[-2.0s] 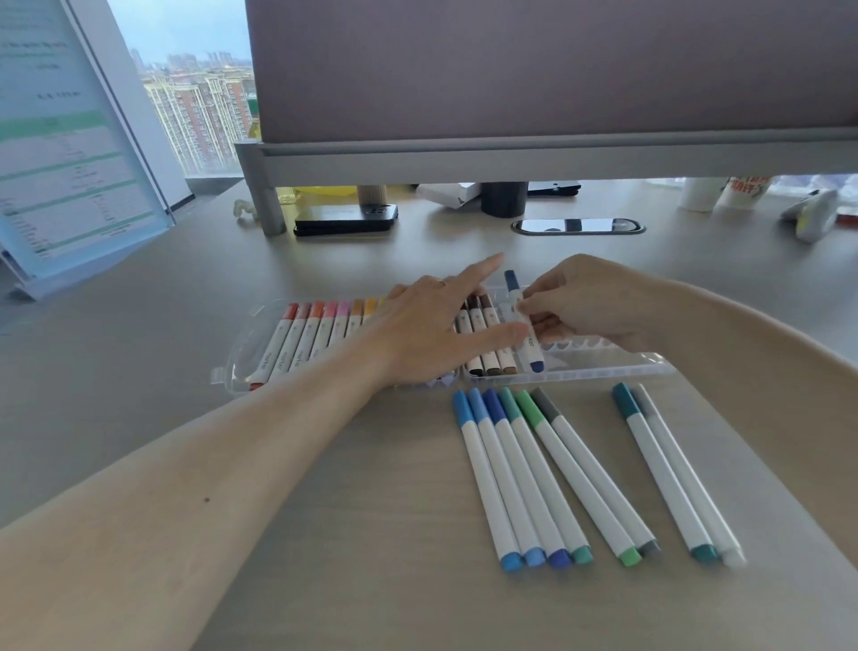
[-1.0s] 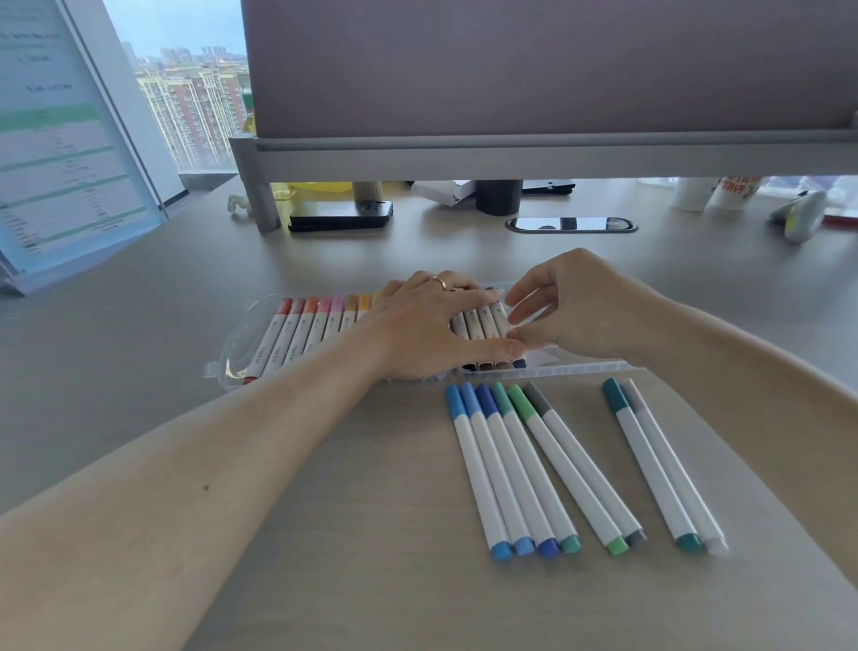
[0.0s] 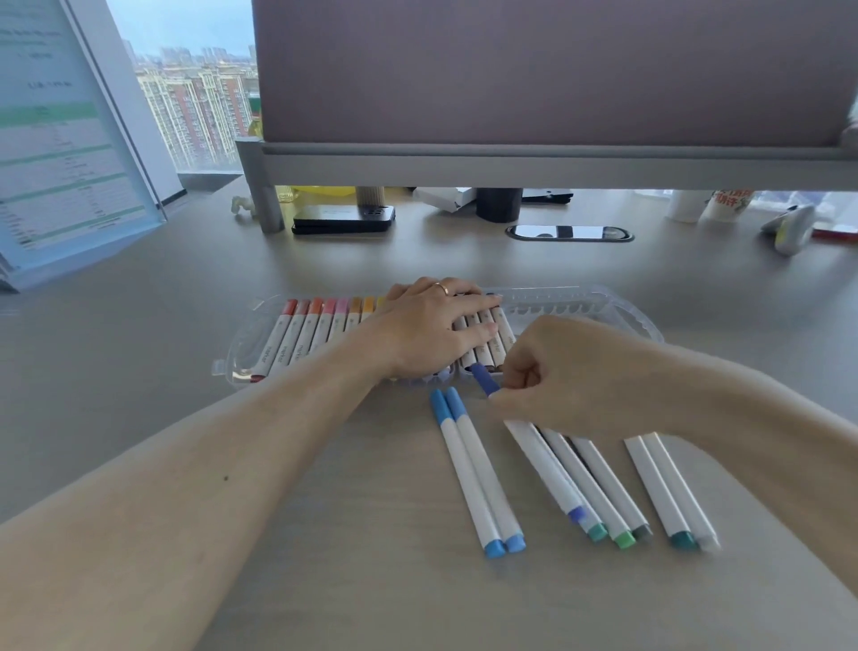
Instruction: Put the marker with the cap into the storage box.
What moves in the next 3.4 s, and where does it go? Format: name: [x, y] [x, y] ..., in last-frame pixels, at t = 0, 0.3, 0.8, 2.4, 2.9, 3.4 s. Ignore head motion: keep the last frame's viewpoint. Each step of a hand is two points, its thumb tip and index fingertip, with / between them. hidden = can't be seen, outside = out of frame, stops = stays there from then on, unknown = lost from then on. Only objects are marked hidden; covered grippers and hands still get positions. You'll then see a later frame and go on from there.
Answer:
royal blue-capped marker: [528, 442] [545, 302] [525, 328] stops
bright blue-capped marker: [465, 472] [465, 472] [465, 472] hidden [549, 342] [555, 318]
left hand: [490, 317]/[502, 295] [493, 322]/[500, 294] [505, 334]/[491, 286] [491, 343]/[508, 293] [493, 339]/[489, 312] [520, 319]/[503, 288]
right hand: [497, 400]/[550, 413] [547, 291]/[529, 303] [498, 320]/[524, 329] unknown

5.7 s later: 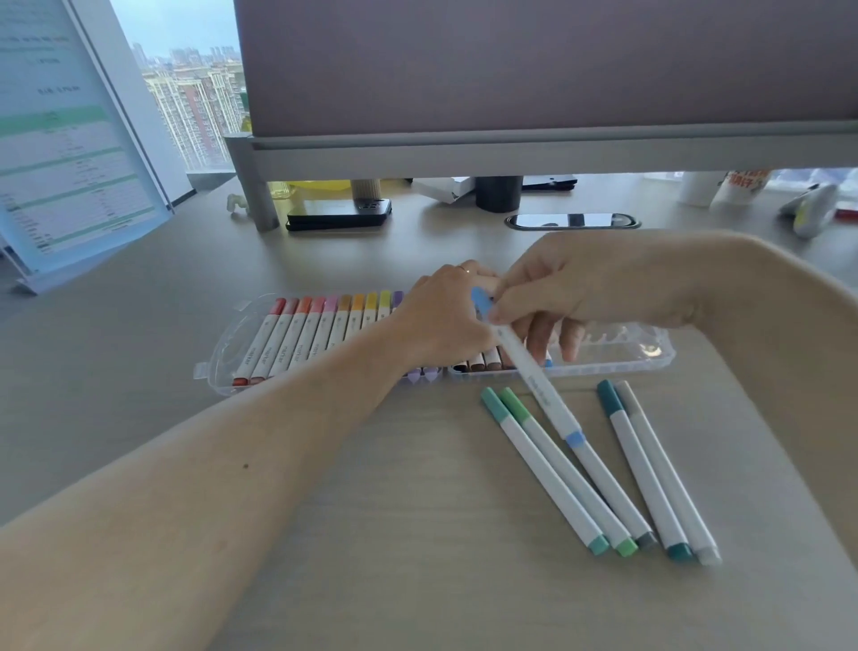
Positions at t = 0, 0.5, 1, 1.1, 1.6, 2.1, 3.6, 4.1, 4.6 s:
light blue-capped marker: [528, 368] [573, 296] [547, 316] [546, 316] [546, 323] stops
dark teal-capped marker: [643, 470] [643, 470] [643, 470] [643, 470] [643, 470] [643, 470] [637, 467] [631, 454] [632, 460]
left hand: [485, 329]/[492, 319] [536, 325]/[521, 288] [553, 338]/[524, 274] [554, 339]/[525, 273] [555, 337]/[523, 279] [567, 337]/[530, 282] [565, 331]/[528, 283] stops
right hand: [493, 314]/[509, 347] [569, 280]/[553, 284] [539, 303]/[539, 297] [538, 307]/[540, 297] [538, 320]/[542, 305] [538, 325]/[541, 302] [589, 424]/[641, 437] [559, 392]/[611, 406] [568, 418]/[605, 439]

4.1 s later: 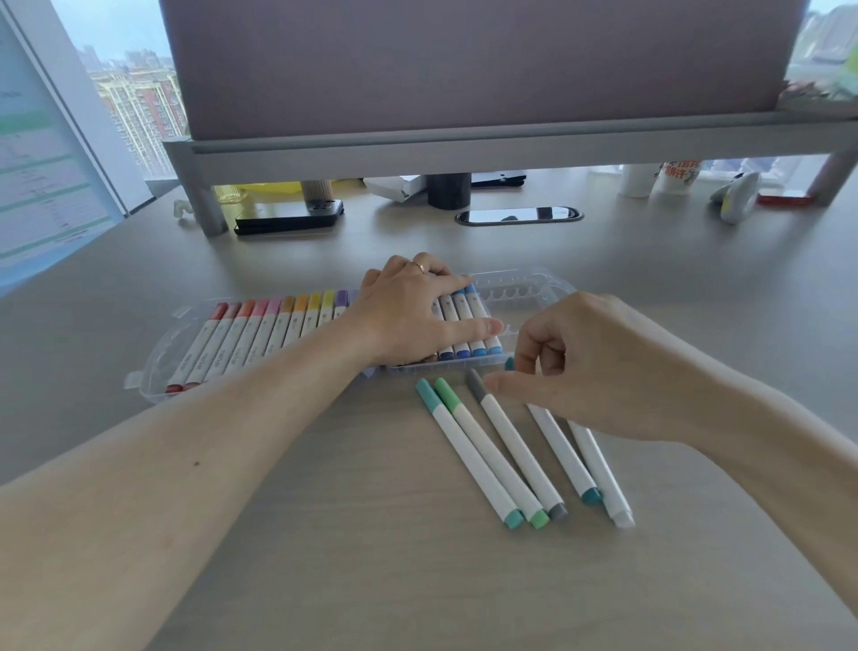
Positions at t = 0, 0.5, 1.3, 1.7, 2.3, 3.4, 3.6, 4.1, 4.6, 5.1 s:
navy-capped marker: [440, 323] [440, 323] [440, 323] [440, 323] [440, 323] [440, 323] [432, 326] [432, 314] [461, 313] [458, 320]
royal blue-capped marker: [453, 322] [453, 322] [453, 322] [453, 322] [453, 322] [443, 323] [443, 323] [442, 315] [470, 309] [470, 318]
bright blue-capped marker: [468, 321] [468, 321] [468, 321] [468, 321] [470, 317] [441, 310] [442, 311] [447, 295] [480, 294] [482, 299]
light blue-capped marker: [483, 319] [483, 319] [483, 319] [483, 319] [477, 315] [461, 309] [462, 310] [472, 300] [502, 294] [504, 299]
left hand: [497, 320]/[470, 275] [495, 318]/[469, 275] [479, 305]/[459, 264] [407, 283]/[423, 256] [424, 302]/[419, 295] [418, 300]/[413, 287] [422, 299]/[413, 288] [417, 296]/[412, 288] [416, 295]/[413, 291] [414, 299]/[414, 297]
right hand: [481, 378]/[532, 388] [494, 403]/[529, 420] [476, 400]/[521, 411] [479, 284]/[495, 305] [445, 311]/[475, 322] [418, 316]/[454, 322] [411, 318]/[450, 321] [417, 301]/[449, 311] [444, 304]/[477, 305] [442, 308]/[480, 308]

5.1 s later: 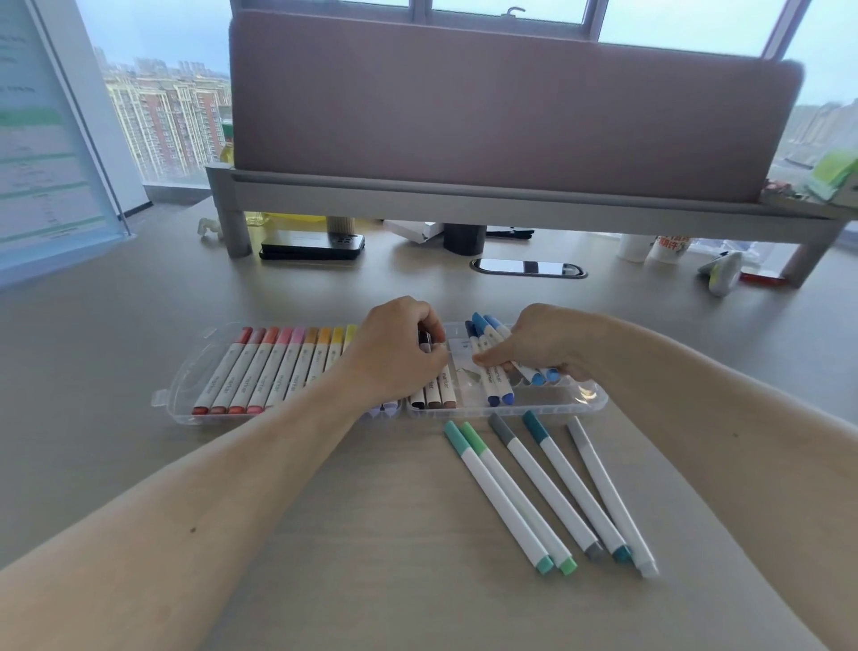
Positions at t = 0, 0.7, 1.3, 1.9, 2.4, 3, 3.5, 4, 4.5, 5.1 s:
navy-capped marker: [483, 365] [485, 371] [484, 371] [494, 378] stops
royal blue-capped marker: [496, 365] [500, 370] [499, 369] [508, 378] stops
bright blue-capped marker: [509, 349] [518, 349] [520, 356] [510, 365] [522, 378] stops
light blue-capped marker: [523, 349] [530, 348] [534, 353] [537, 355] [534, 344] [542, 362] [537, 369] [536, 373] stops
left hand: [442, 342]/[443, 340] [469, 351]/[481, 330] [473, 353]/[500, 341] [481, 354]/[507, 342] [483, 355]/[507, 341] [548, 407]/[527, 348] [538, 396]/[522, 334] [542, 394]/[518, 332] [553, 399]/[527, 336] [541, 377]/[521, 330]
right hand: [468, 353]/[501, 355] [474, 352]/[507, 363] [494, 346]/[509, 358] [500, 353]/[515, 354] [519, 330]/[522, 343] [525, 349]/[533, 348] [535, 354]/[533, 359] [524, 364]/[534, 353] [533, 368]/[538, 358] [552, 433]/[597, 451]

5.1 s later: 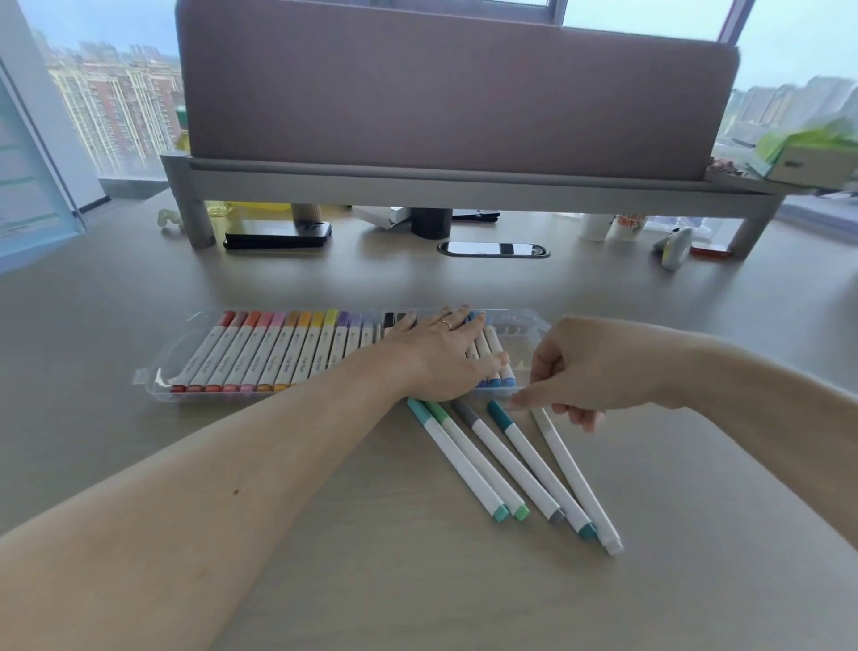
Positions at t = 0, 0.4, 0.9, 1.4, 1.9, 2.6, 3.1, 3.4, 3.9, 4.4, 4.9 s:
gray-capped marker: [509, 463] [507, 461] [442, 326] [444, 334] [435, 355] stops
white-capped marker: [574, 478] [574, 478] [574, 478] [574, 478] [574, 478] [579, 475] [464, 328] [445, 348] [451, 352] stops
dark teal-capped marker: [540, 468] [540, 468] [540, 468] [540, 468] [540, 468] [540, 468] [540, 468] [540, 468] [540, 468] [525, 332] [509, 347]
left hand: [500, 350]/[482, 307] [465, 350]/[460, 313] [400, 288]/[421, 287] [434, 334]/[432, 288] [438, 338]/[440, 300] [432, 351]/[445, 311] [418, 317]/[435, 294] [469, 359]/[452, 290] [466, 364]/[455, 317] stops
right hand: [507, 398]/[549, 413] [478, 427]/[520, 437] [447, 309]/[440, 323] [433, 316]/[440, 332] [406, 334]/[433, 337] [535, 448]/[574, 454] [463, 313]/[452, 321] [446, 329]/[444, 329] [461, 391]/[510, 398] [521, 309]/[516, 327] [502, 328]/[510, 331]

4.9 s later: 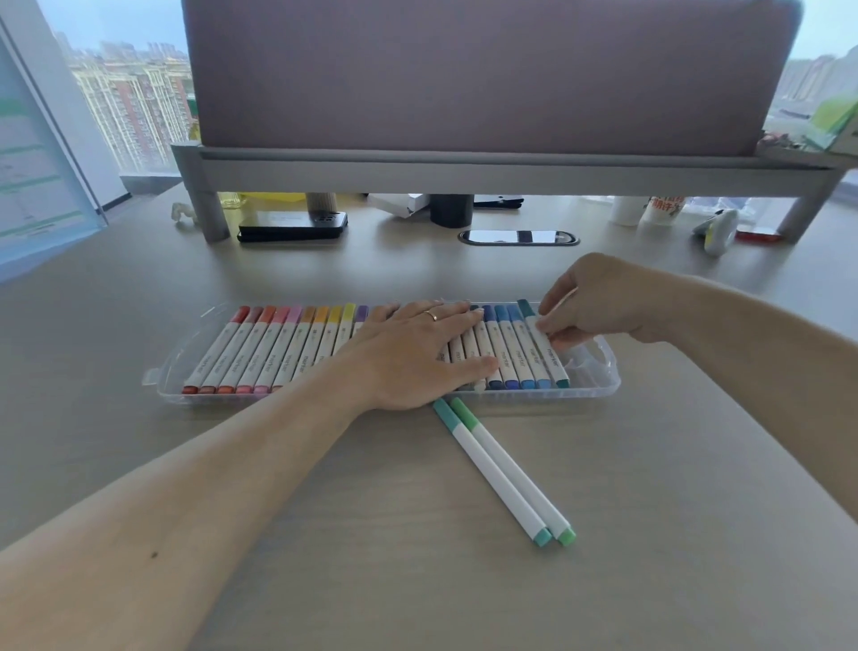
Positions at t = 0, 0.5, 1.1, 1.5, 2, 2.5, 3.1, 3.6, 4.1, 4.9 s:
light green-capped marker: [512, 471] [512, 471] [512, 471] [534, 459] [605, 406] [581, 339] [573, 345] [578, 339] [575, 338] [571, 344]
mint-capped marker: [491, 471] [491, 471] [491, 471] [517, 464] [571, 455] stops
left hand: [494, 356]/[485, 304] [501, 356]/[488, 307] [519, 349]/[555, 322] [528, 340]/[551, 320] [530, 335]/[550, 318] [533, 337]/[541, 311] stops
right hand: [535, 323]/[543, 326] [540, 342]/[552, 337] [481, 408]/[517, 416] [493, 447]/[528, 437] [552, 405]/[572, 400] [543, 324]/[572, 325] [553, 342]/[580, 347] [563, 332]/[598, 348] [573, 341]/[582, 329] [565, 336]/[575, 354]

